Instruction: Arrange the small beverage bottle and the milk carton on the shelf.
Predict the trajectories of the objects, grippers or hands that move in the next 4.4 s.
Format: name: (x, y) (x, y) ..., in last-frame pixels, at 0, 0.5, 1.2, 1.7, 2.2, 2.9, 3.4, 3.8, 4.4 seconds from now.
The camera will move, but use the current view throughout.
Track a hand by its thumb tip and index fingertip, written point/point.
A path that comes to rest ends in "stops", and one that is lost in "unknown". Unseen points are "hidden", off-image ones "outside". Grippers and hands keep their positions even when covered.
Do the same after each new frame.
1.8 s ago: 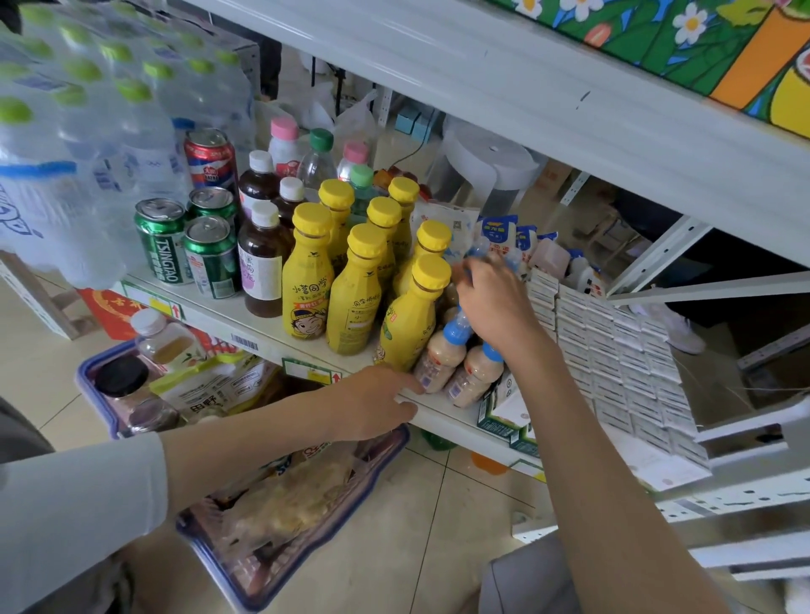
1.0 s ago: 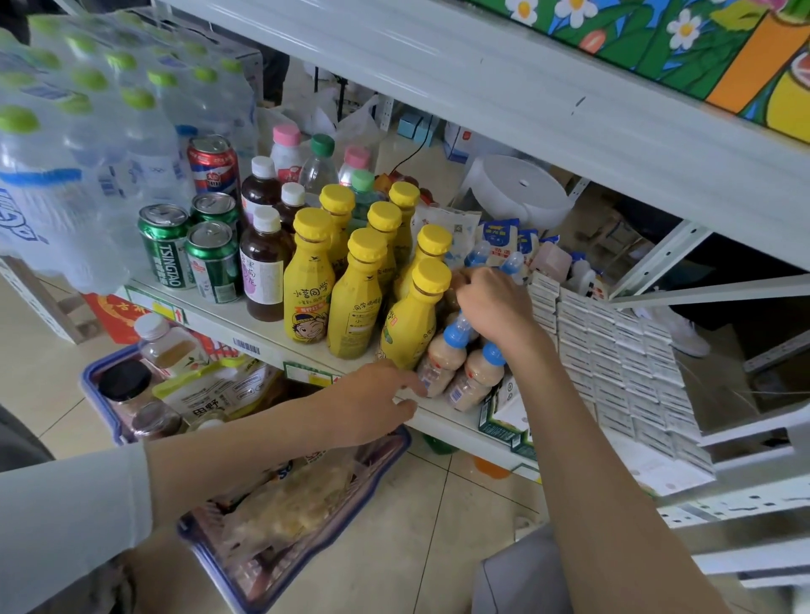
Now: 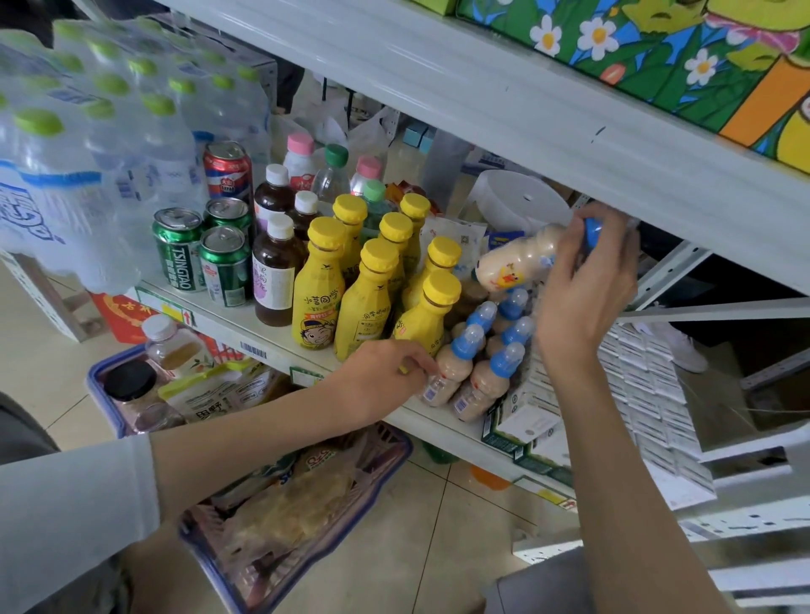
small beige bottle with blue cap: (529, 258) (486, 294) (458, 319) (451, 337) (526, 266) (482, 284) (473, 296) stops
left hand: (420, 370)/(437, 372) (404, 278)/(451, 342) (419, 289)/(432, 323) (445, 386)/(427, 316) (428, 359)/(408, 297) (437, 388)/(436, 357) (419, 399)/(423, 372) (420, 402)/(427, 376) (419, 400)/(426, 379)
right hand: (588, 221)/(587, 215) (551, 252)/(553, 247) (523, 259)/(519, 264) (527, 276)/(514, 288) (634, 217)/(611, 222) (510, 244)/(536, 251) (487, 278)/(497, 275) (500, 284)/(493, 269) (520, 309)/(518, 295)

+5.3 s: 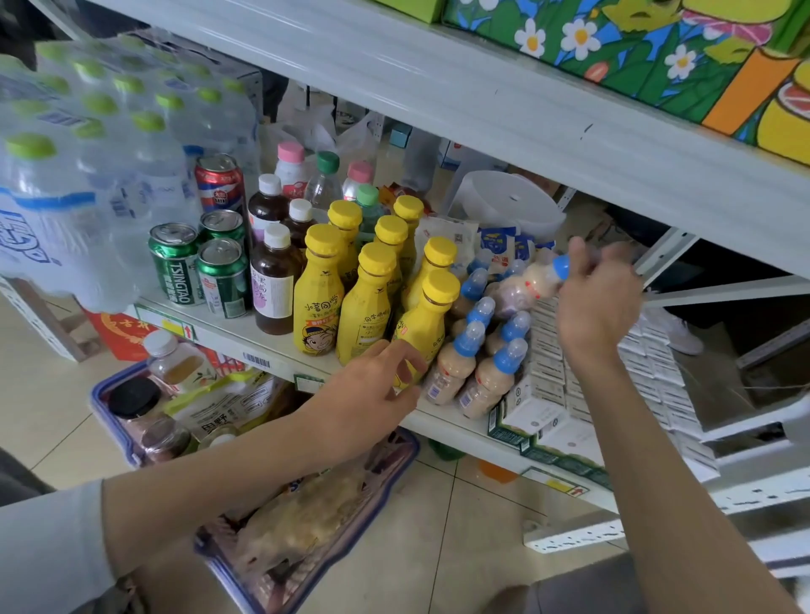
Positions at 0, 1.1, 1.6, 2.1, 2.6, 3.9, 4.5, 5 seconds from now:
small beige bottle with blue cap: (528, 286) (487, 298) (469, 312) (449, 331) (497, 300) (511, 301) stops
left hand: (420, 386)/(426, 370) (393, 285)/(438, 337) (415, 300)/(438, 340) (447, 383)/(431, 317) (431, 321)/(437, 295) (405, 339)/(426, 345) stops
right hand: (585, 239)/(595, 261) (597, 247)/(577, 275) (564, 247)/(547, 274) (514, 260)/(504, 262) (549, 243)/(563, 248) (514, 295)/(521, 282) (514, 292)/(507, 283) (508, 297)/(508, 271)

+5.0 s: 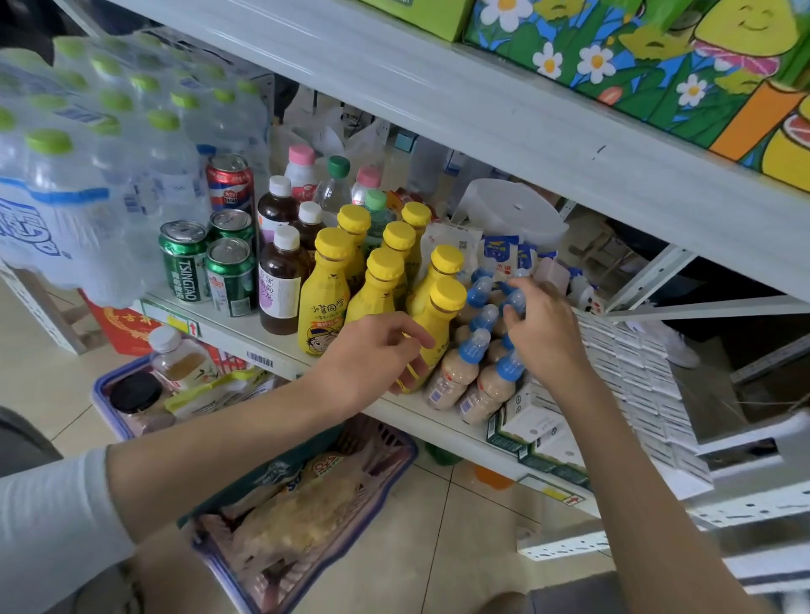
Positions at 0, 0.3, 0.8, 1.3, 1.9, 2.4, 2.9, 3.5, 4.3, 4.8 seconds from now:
small beige bottle with blue cap: (482, 275) (482, 275) (482, 275) (482, 275) hidden hidden (488, 244) (527, 304) (482, 362) (488, 339)
left hand: (413, 341)/(431, 347) (412, 340)/(430, 347) (435, 335)/(446, 347) (445, 356)/(457, 373) (424, 375)/(432, 401) (413, 370)/(420, 393) (424, 383)/(428, 401) (409, 317)/(420, 353) (456, 410)/(461, 344) (458, 378)/(460, 314)
right hand: (512, 306)/(512, 280) (509, 316)/(511, 287) (541, 333)/(542, 300) (550, 333)/(548, 308) (505, 272)/(498, 254) (479, 278)/(491, 277) (521, 218)/(525, 242) (627, 272)/(613, 294) (566, 318)/(545, 318) (551, 328)/(554, 322)

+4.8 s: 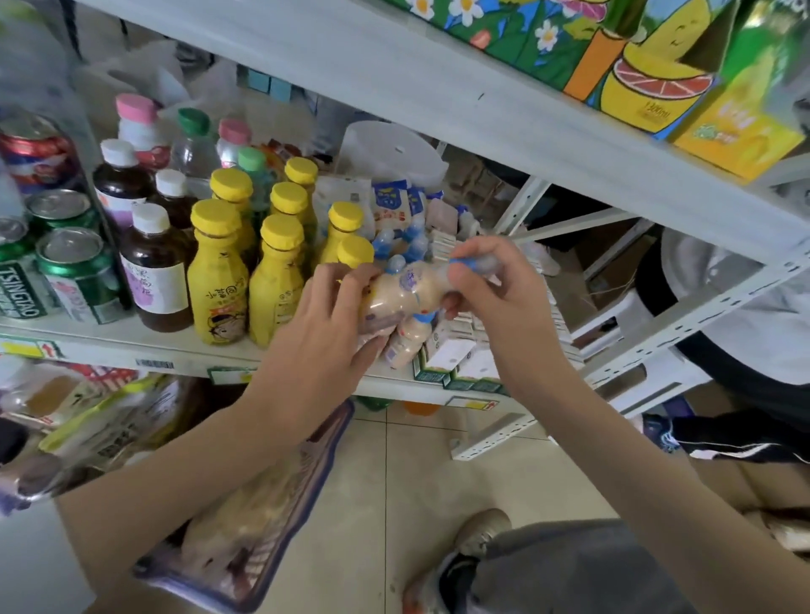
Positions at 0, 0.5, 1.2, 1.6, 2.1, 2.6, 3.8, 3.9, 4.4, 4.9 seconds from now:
small beige bottle with blue cap: (405, 291) (399, 199) (390, 226) stops
small beige bottle with blue cap: (411, 230) (411, 230) (411, 230) (417, 233) (453, 189) (420, 292) (394, 309) (421, 266) (428, 212) (417, 235)
left hand: (383, 333)/(372, 272) (352, 426)/(349, 423) (363, 406)/(358, 417) (364, 352)/(366, 358) (354, 343)/(362, 352) (348, 283)/(383, 334) (384, 358)/(360, 291) (382, 346)/(362, 273) (345, 329)/(349, 322) (325, 329)/(329, 332)
right hand: (457, 269)/(458, 263) (414, 169)/(411, 171) (413, 210)/(412, 224) (420, 226)/(421, 224) (505, 205)/(494, 196) (511, 249)/(482, 279) (464, 277)/(458, 276) (496, 245)/(488, 250) (431, 179)/(439, 193) (445, 215)/(441, 212)

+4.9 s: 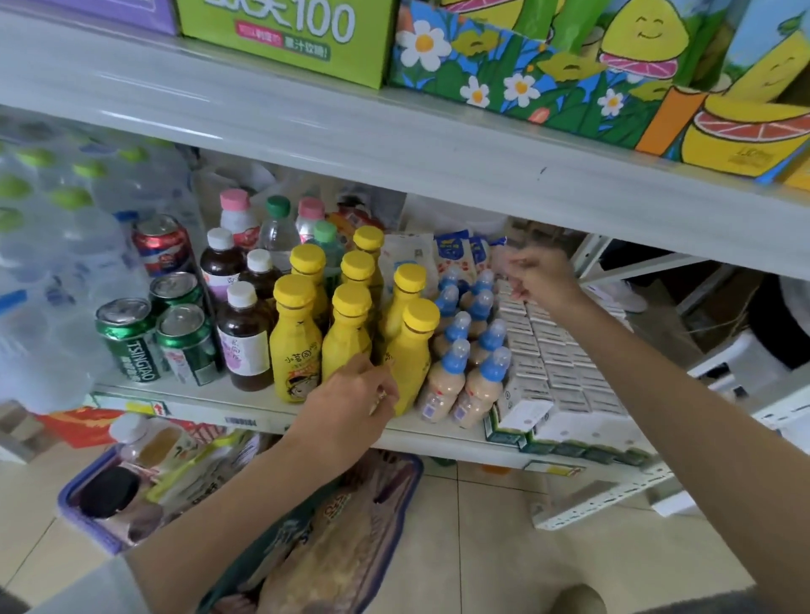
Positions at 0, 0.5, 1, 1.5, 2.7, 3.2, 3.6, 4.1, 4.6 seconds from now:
white and green milk carton: hidden (550, 424) (550, 424) (550, 424) (550, 424) (554, 421) (568, 428) (576, 430) (581, 431)
white and green milk carton: hidden (581, 425) (581, 425) (581, 425) (581, 425) (581, 425) (581, 425) (600, 411) (623, 431)
white and green milk carton: hidden (517, 410) (517, 410) (517, 410) (535, 416) (542, 416) (544, 403) stops
left hand: (392, 392)/(396, 394) (405, 436)/(409, 439) (404, 471)/(398, 481) (465, 466)/(468, 467) (532, 488)/(534, 410) (536, 486)/(546, 406) (555, 477)/(592, 407) (560, 489)/(591, 412) (563, 493)/(591, 414)
right hand: (510, 268)/(505, 264) (563, 329)/(552, 325) (547, 323)/(538, 326) (596, 361)/(592, 369) (605, 383)/(603, 394) (601, 415)/(581, 403) (611, 472)/(588, 398) (619, 453)/(611, 382) (633, 468)/(624, 401)

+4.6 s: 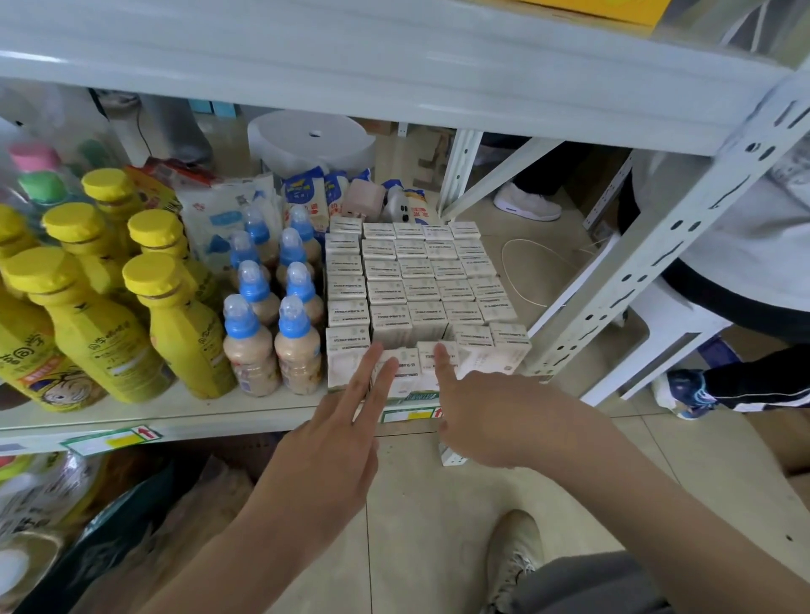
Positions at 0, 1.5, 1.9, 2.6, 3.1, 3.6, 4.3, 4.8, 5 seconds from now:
white and green milk carton: (346, 353) (346, 353) (346, 353) (346, 353) (346, 353) (347, 371) (348, 361) stops
left hand: (378, 448)/(391, 356) (393, 436)/(376, 370) (400, 430)/(377, 372) (392, 433)/(380, 380) (342, 436)/(338, 399) (349, 434)/(354, 395) (351, 451)/(352, 419) (357, 450)/(359, 421) (359, 449)/(360, 423)
right hand: (447, 406)/(444, 331) (482, 384)/(502, 320) (494, 386)/(521, 328) (491, 375)/(500, 308) (383, 370)/(357, 297) (391, 393)/(358, 312) (415, 385)/(404, 301) (423, 384)/(412, 302) (433, 377)/(421, 298)

